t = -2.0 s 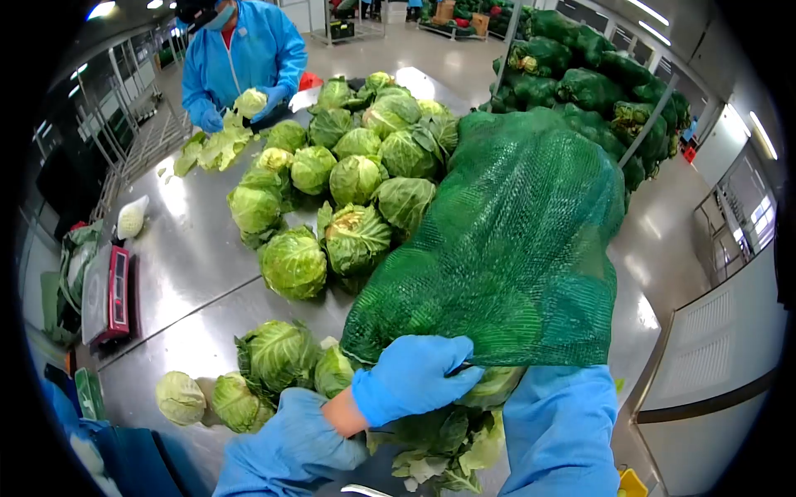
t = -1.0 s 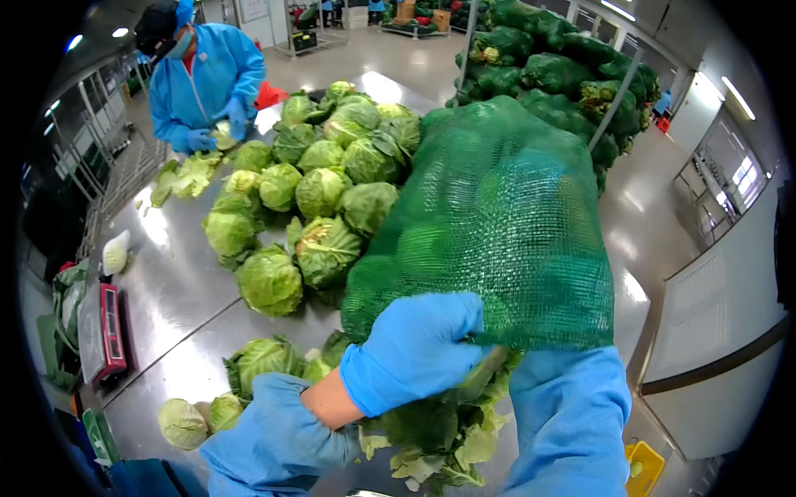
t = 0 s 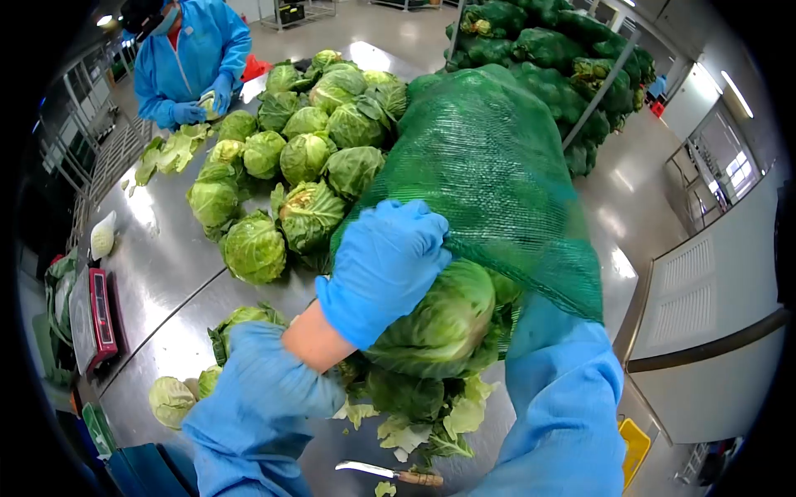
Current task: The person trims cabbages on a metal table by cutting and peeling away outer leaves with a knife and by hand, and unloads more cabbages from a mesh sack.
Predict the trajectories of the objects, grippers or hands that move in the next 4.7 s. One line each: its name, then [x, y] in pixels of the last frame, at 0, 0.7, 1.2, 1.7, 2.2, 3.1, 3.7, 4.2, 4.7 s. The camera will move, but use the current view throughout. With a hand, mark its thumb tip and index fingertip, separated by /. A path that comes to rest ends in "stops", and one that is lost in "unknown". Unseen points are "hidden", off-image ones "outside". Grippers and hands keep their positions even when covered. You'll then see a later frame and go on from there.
green mesh sack: [485, 186] [476, 173] [472, 161] stops
wooden-handled knife: [392, 473] [392, 473] [392, 473] [392, 473] [392, 473] [383, 474] [494, 332] [523, 371] [437, 453]
large cabbage: [433, 317] [437, 348] [417, 351] [417, 351] [417, 351] [417, 351] [421, 308] [437, 342] [375, 484]
green cabbage: hidden [457, 270] [499, 251] [504, 260] stops
leafy green cabbage: [405, 388] [405, 388] [405, 388] [379, 415] [362, 381] stops
round green cabbage: hidden hidden [474, 424] [453, 410] [438, 386] stops
left hand: [437, 250]/[439, 233] [430, 205]/[428, 192] [375, 306]/[364, 275] [393, 449]/[358, 424] [341, 463]/[323, 447] [338, 476]/[309, 459] [383, 278]/[349, 290] [373, 358]/[386, 327] outside
right hand: [489, 202]/[498, 191] [476, 259]/[470, 252] [514, 240]/[491, 239] [428, 437]/[481, 378] [424, 461]/[429, 437] [398, 481]/[401, 470] [478, 353]/[476, 327] [511, 385]/[507, 392] [421, 475]/[410, 465]

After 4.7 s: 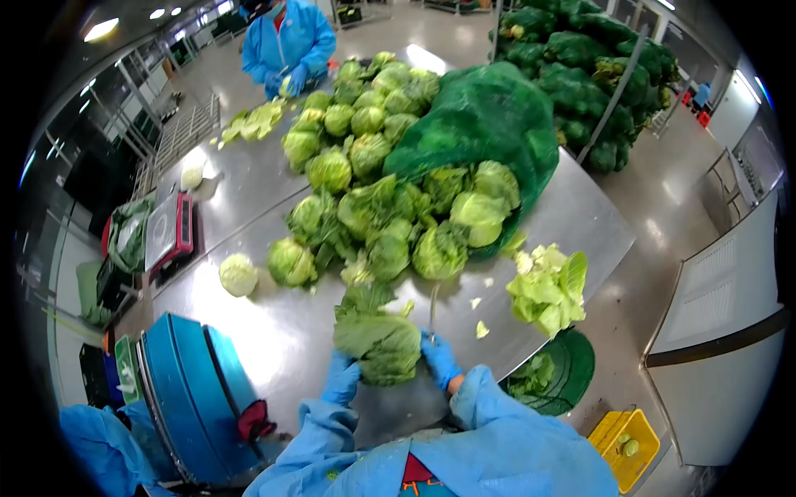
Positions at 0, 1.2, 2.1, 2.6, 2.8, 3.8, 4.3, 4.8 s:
wooden-handled knife: [433, 321] [428, 316] [404, 338] [389, 351] [391, 347] hidden hidden [417, 357]
large cabbage: [379, 344] [398, 353] [368, 353] [363, 345] [366, 342] [296, 346] [307, 344] [329, 344]
dark green outer leaves: hidden [435, 298] [443, 327] [441, 325] [441, 325] [401, 323] [499, 342] [486, 365]
left hand: [364, 361]/[356, 336] [390, 391]/[388, 327] [385, 376]/[351, 326] [380, 365]/[351, 317] [381, 361]/[353, 314] [256, 349]/[283, 337] [272, 346]/[296, 336] [314, 343]/[300, 339]
right hand: [417, 337]/[411, 330] [434, 336]/[436, 322] [420, 355]/[425, 346] [394, 375]/[397, 367] [397, 371]/[400, 365] [366, 334]/[358, 318] [508, 357]/[505, 337] [404, 355]/[399, 345]

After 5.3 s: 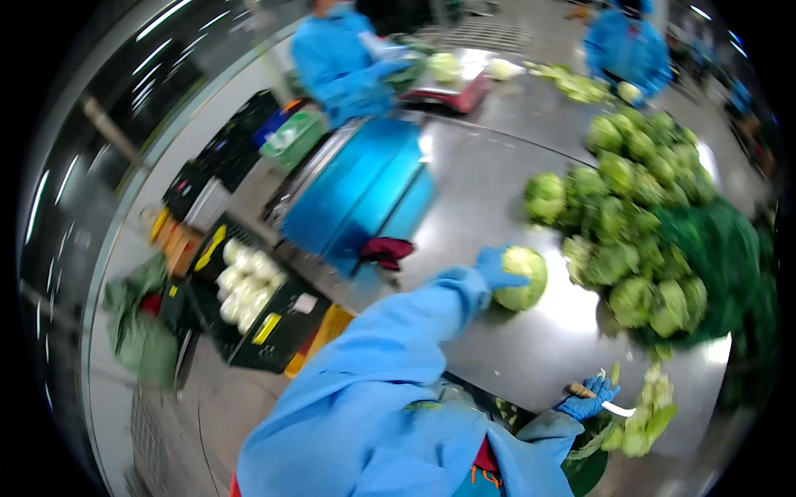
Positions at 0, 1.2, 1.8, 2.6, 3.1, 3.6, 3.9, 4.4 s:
wooden-handled knife: [599, 401] hidden hidden hidden hidden [586, 313] [592, 312] hidden
large cabbage: [517, 278] [561, 310] [556, 317] [538, 285] [568, 295] [579, 307] [579, 310] [556, 309]
broad green cabbage leaf: hidden hidden hidden [603, 389] [633, 414] hidden hidden hidden
left hand: [526, 284]/[511, 249] [571, 329]/[573, 300] [563, 324]/[572, 293] [532, 301]/[523, 256] [563, 306]/[579, 267] [572, 337]/[586, 283] [573, 340]/[589, 286] [533, 334]/[563, 281]
right hand: [609, 387]/[614, 383] [577, 331]/[576, 325] [590, 318]/[585, 317] [606, 422]/[619, 430] [588, 318]/[594, 315] [580, 322]/[597, 313] [591, 320]/[597, 318] [599, 362]/[600, 369]

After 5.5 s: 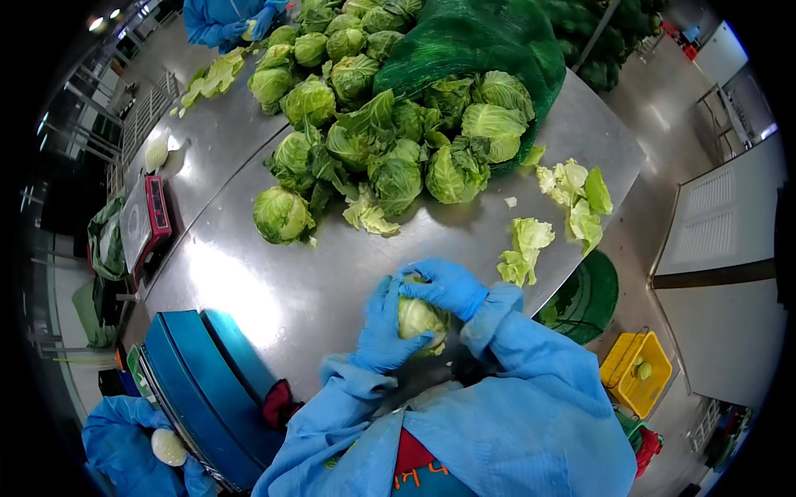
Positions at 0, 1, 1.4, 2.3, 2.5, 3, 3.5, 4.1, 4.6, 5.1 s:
wooden-handled knife: hidden [404, 286] [412, 285] [432, 283] [427, 282] [425, 268] hidden hidden [423, 267] [418, 253]
large cabbage: [418, 319] [393, 317] [399, 317] [417, 296] [418, 290] [416, 284] [412, 298] [399, 282] [411, 275] [407, 276]
veined light green cabbage leaf: hidden hidden hidden hidden hidden hidden [442, 272] [544, 270] [551, 265] [551, 265]
left hand: [425, 334]/[395, 280] [396, 330]/[375, 284] [383, 307]/[382, 299] [439, 324]/[392, 264] [444, 316]/[393, 260] [446, 298]/[397, 258] [427, 328]/[386, 268] [413, 297]/[368, 251] [429, 299]/[391, 246] [432, 295]/[385, 246]
right hand: [405, 287]/[404, 267] [416, 299]/[414, 281] [485, 274]/[492, 261] [438, 302]/[450, 270] [433, 297]/[442, 260] [432, 279]/[438, 258] [442, 261]/[445, 250] [523, 279]/[535, 255] [429, 283]/[435, 253] [422, 267]/[422, 243]

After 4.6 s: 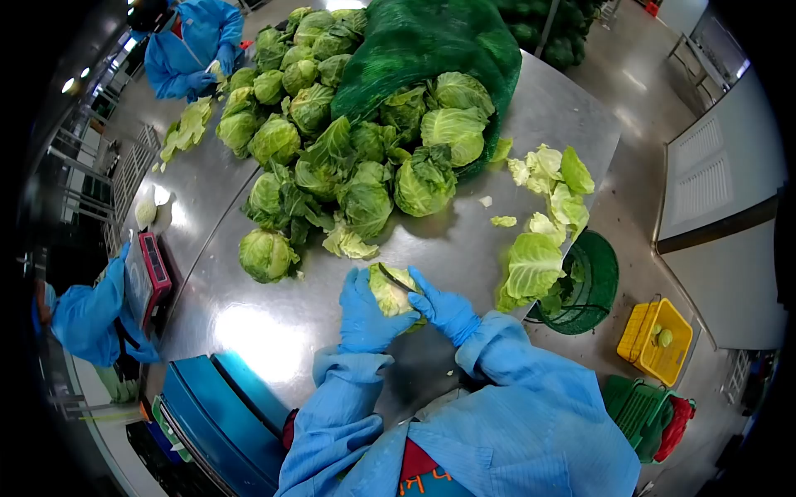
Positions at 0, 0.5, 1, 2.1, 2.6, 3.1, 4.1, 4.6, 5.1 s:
wooden-handled knife: [402, 285] [394, 272] [396, 286] [393, 257] [366, 285] [340, 313] [370, 321] [506, 238] [412, 296]
large cabbage: [391, 294] [387, 297] [381, 297] [382, 294] [353, 328] [363, 351] [359, 360] [359, 346] [377, 321]
rounded pale cabbage leaf: hidden hidden hidden [379, 261] [488, 262] [558, 267] stops
large light green cabbage leaf: hidden hidden hidden hidden hidden hidden [355, 317] [477, 252] [477, 240]
left hand: [413, 315]/[366, 270] [414, 310]/[361, 271] [404, 317]/[351, 281] [407, 308]/[355, 277] [375, 366]/[324, 312] [377, 376]/[332, 329] [358, 382]/[341, 332] [327, 344]/[349, 322] [394, 341]/[360, 293]
right hand: [409, 299]/[413, 268] [400, 286]/[398, 261] [405, 296]/[404, 261] [390, 263]/[391, 252] [499, 254]/[504, 241] [345, 330]/[347, 313] [378, 334]/[380, 322] [508, 257]/[513, 235] [394, 299]/[389, 284]

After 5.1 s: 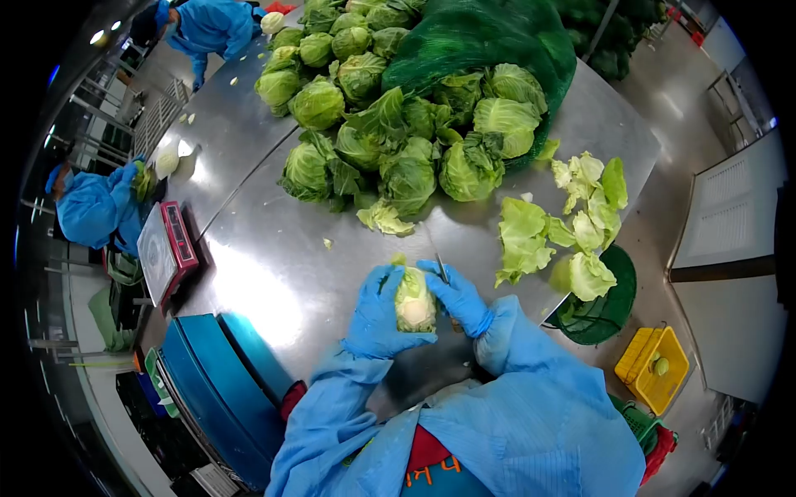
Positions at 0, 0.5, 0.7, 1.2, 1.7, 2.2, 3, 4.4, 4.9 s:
wooden-handled knife: [445, 281] [418, 291] [412, 285] [411, 276] [409, 268] hidden hidden hidden hidden
large cabbage: [408, 302] [403, 290] [401, 287] [400, 285] [402, 286] [417, 285] [388, 320] [363, 325] [367, 307]
curled pale cabbage leaf: hidden hidden hidden hidden hidden [420, 261] [482, 277] [480, 276] [510, 265]
left hand: [424, 325]/[398, 271] [426, 319]/[377, 264] [423, 316]/[375, 262] [424, 308]/[377, 258] [428, 309]/[377, 258] [443, 303]/[396, 255] [403, 361]/[365, 296] [357, 331]/[346, 299] [345, 302]/[321, 291]
right hand: [427, 281]/[424, 265] [427, 304]/[441, 305] [422, 294]/[439, 295] [414, 283]/[433, 289] [418, 283]/[435, 286] [432, 268]/[431, 260] [497, 267]/[504, 260] [384, 321]/[371, 292] [519, 267]/[520, 247]

